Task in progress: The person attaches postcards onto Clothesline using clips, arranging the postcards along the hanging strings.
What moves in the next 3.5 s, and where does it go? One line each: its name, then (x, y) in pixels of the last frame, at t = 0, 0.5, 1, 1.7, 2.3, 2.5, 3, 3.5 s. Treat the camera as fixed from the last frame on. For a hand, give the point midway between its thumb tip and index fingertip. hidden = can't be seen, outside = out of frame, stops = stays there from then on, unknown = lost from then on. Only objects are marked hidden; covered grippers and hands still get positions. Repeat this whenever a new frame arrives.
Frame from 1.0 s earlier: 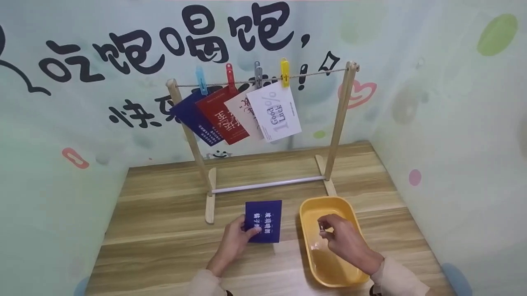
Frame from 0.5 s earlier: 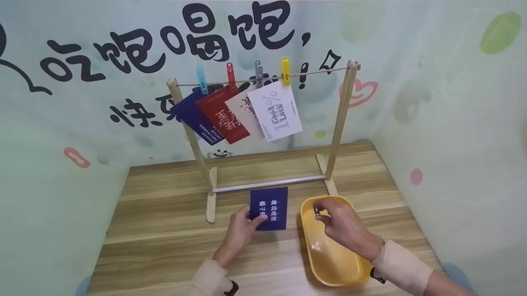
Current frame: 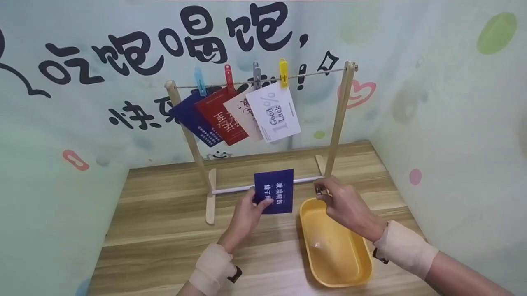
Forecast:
dark blue postcard with two lines of white characters: (273, 192) (273, 174) (276, 148) (288, 129) (291, 114) (295, 112) (300, 108) (304, 106)
gray clothespin: (319, 192) (324, 175) (327, 153) (317, 121) (319, 90) (320, 80) (324, 69) (323, 68)
left hand: (267, 190) (267, 172) (269, 148) (280, 125) (284, 114) (288, 111) (293, 108) (297, 107)
right hand: (316, 186) (323, 168) (325, 145) (318, 113) (320, 81) (320, 70) (326, 56) (326, 53)

